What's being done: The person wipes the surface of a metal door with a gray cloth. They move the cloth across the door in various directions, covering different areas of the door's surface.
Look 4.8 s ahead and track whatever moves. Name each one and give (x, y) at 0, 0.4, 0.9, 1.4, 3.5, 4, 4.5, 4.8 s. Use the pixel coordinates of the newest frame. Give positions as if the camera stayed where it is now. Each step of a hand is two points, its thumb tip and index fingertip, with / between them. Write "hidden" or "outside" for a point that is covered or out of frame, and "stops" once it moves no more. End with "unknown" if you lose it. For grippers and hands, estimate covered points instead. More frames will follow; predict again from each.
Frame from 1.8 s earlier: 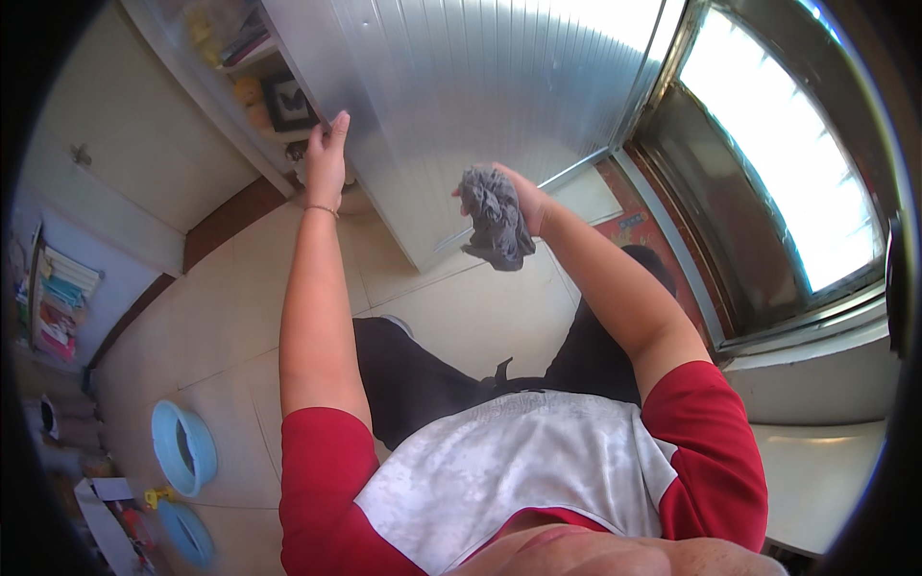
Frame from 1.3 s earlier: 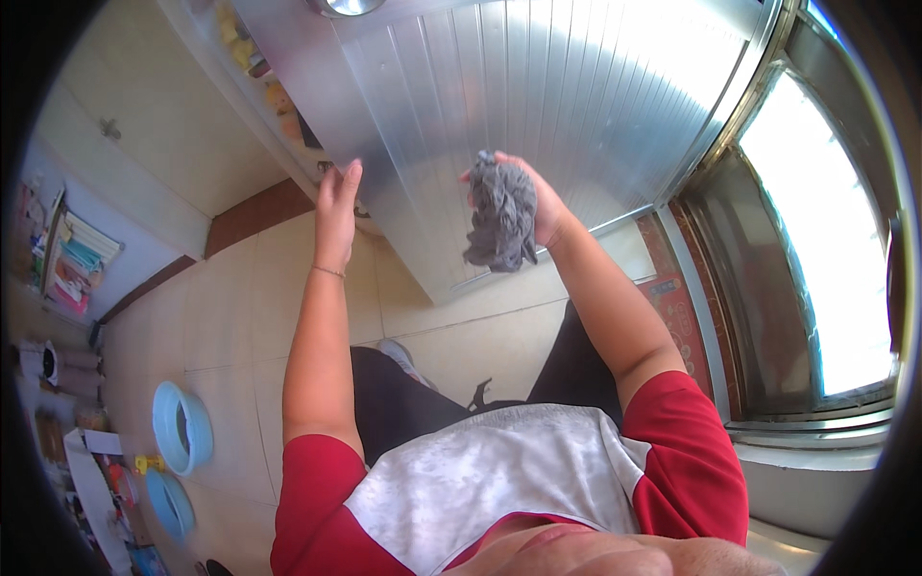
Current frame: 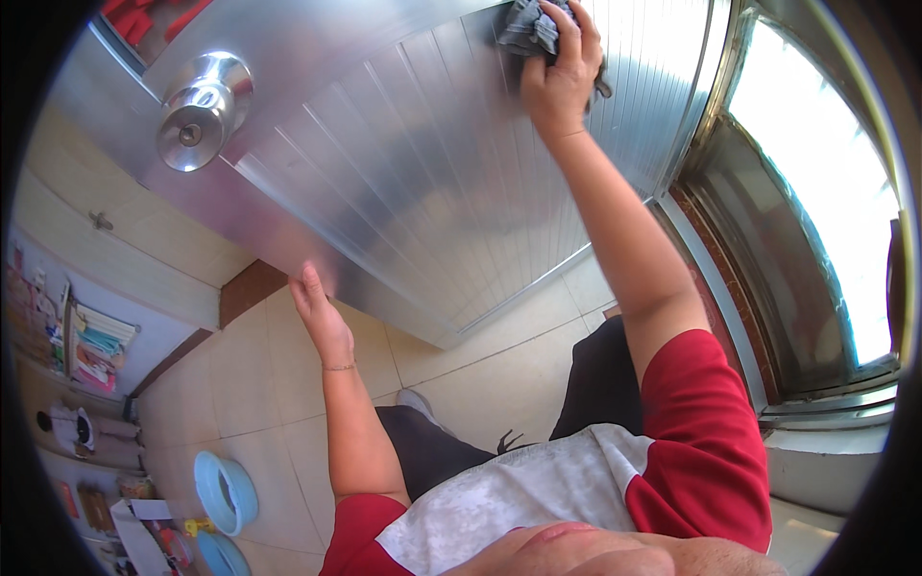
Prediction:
gray cloth: (540, 32) (449, 72) (579, 48) (378, 191) (471, 279) (468, 297) (478, 312) (481, 317)
left hand: (301, 270)/(307, 258) (294, 267)/(292, 257) (296, 272)/(294, 261) (304, 264)/(305, 251) (294, 261)/(301, 248) (290, 263)/(294, 251) (280, 265)/(295, 246) (273, 273)/(289, 253)
right hand: (537, 52)/(542, 4) (458, 84)/(425, 55) (574, 28)/(599, 3) (368, 217)/(325, 216) (469, 306)/(444, 309) (462, 316)/(441, 320) (470, 327)/(451, 331) (472, 332)/(452, 332)

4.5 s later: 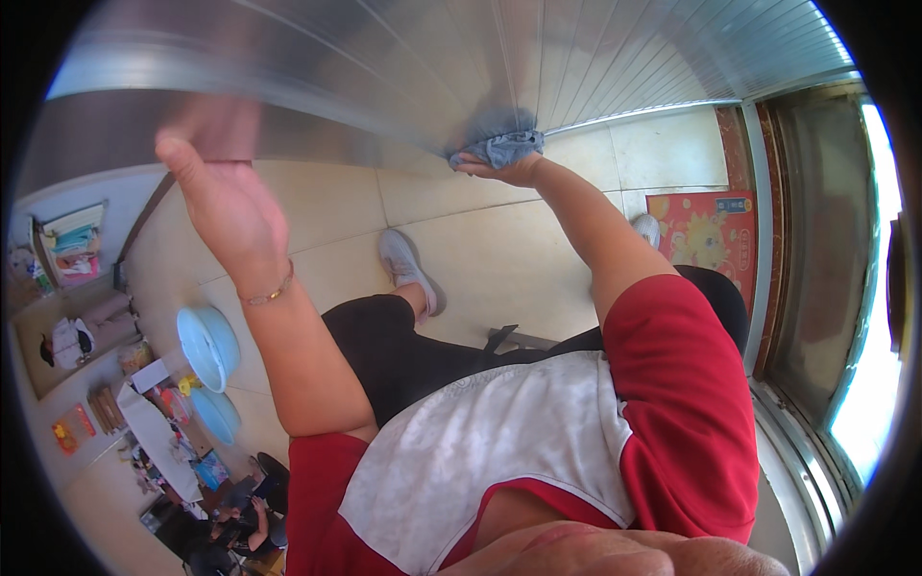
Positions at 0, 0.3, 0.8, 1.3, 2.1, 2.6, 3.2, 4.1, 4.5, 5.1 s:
gray cloth: (498, 148) (501, 154) (524, 158) (547, 185) (514, 208) (468, 171) (469, 172) (482, 176) (491, 187) (512, 195)
left hand: (155, 151)/(197, 91) (146, 170)/(187, 107) (151, 153)/(195, 93) (183, 103)/(209, 72) (182, 114)/(198, 72) (172, 149)/(200, 96) (161, 177)/(202, 105) (160, 190)/(203, 117) (161, 211)/(197, 132) (166, 231)/(203, 149)
right hand: (485, 165)/(459, 167) (486, 169)/(460, 165) (496, 174)/(483, 163) (544, 167)/(541, 157) (513, 167)/(502, 179) (469, 144)/(478, 155) (476, 146)/(479, 157) (477, 154)/(485, 165) (487, 166)/(491, 176) (492, 172)/(502, 181)

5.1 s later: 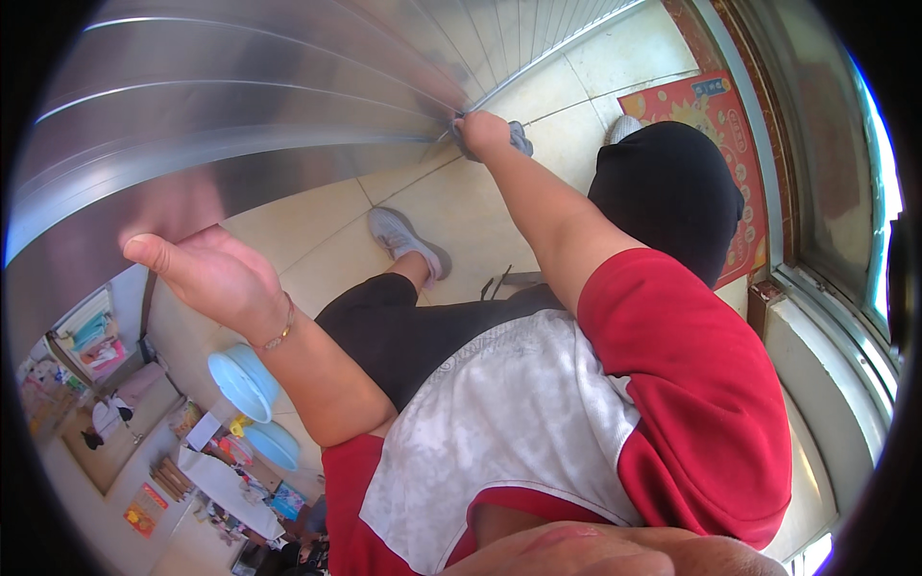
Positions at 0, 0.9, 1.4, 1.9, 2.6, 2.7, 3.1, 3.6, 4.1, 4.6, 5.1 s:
gray cloth: (483, 138) (434, 117) (448, 117) (424, 110) (424, 130) (412, 133) (352, 122) (427, 144) (414, 147) (383, 136) (428, 155)
left hand: (127, 259)/(147, 183) (114, 225)/(137, 156) (113, 228)/(133, 160) (112, 211)/(131, 153) (113, 214)/(137, 149) (118, 208)/(142, 146) unknown
right hand: (456, 122)/(469, 128) (405, 125)/(428, 109) (436, 130)/(450, 103) (420, 109)/(433, 91) (418, 132)/(420, 111) (407, 131)/(412, 108) (345, 152)/(343, 113) (425, 154)/(426, 127) (408, 142)/(409, 129) (379, 156)/(374, 127) (428, 160)/(426, 134)

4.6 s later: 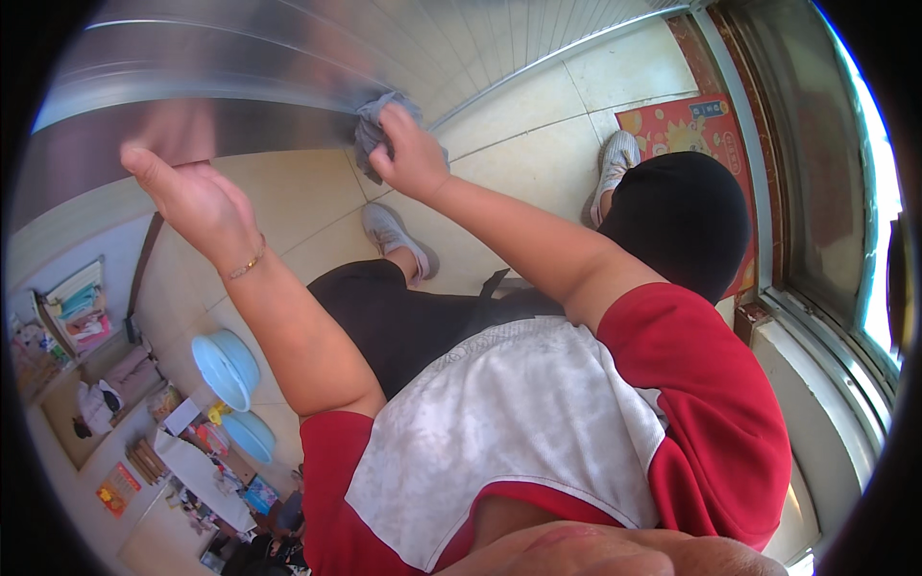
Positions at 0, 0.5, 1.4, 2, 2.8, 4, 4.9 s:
gray cloth: (383, 130) (425, 154) (442, 171) (449, 173) (454, 173) (462, 177) (426, 169)
left hand: (122, 161)/(159, 103) (123, 183)/(153, 126) (129, 198)/(153, 131) (132, 201)/(157, 140) (135, 225)/(163, 155) (128, 207)/(151, 149) (128, 189)/(154, 130)
right hand: (378, 148)/(376, 120) (425, 159)/(426, 134) (437, 149)/(436, 134) (444, 148)/(442, 138) (450, 158)/(446, 149) (455, 155)/(450, 141) (410, 145)/(416, 147)

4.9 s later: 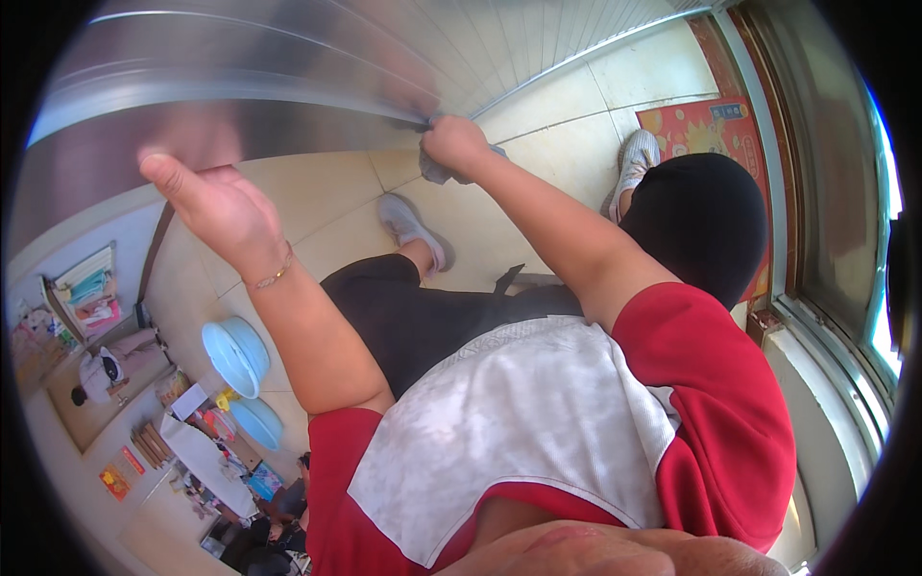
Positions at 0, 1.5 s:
gray cloth: (445, 161) (367, 140)
left hand: (141, 174)/(169, 115) (153, 155)/(177, 115)
right hand: (430, 136)/(436, 138) (368, 111)/(329, 102)

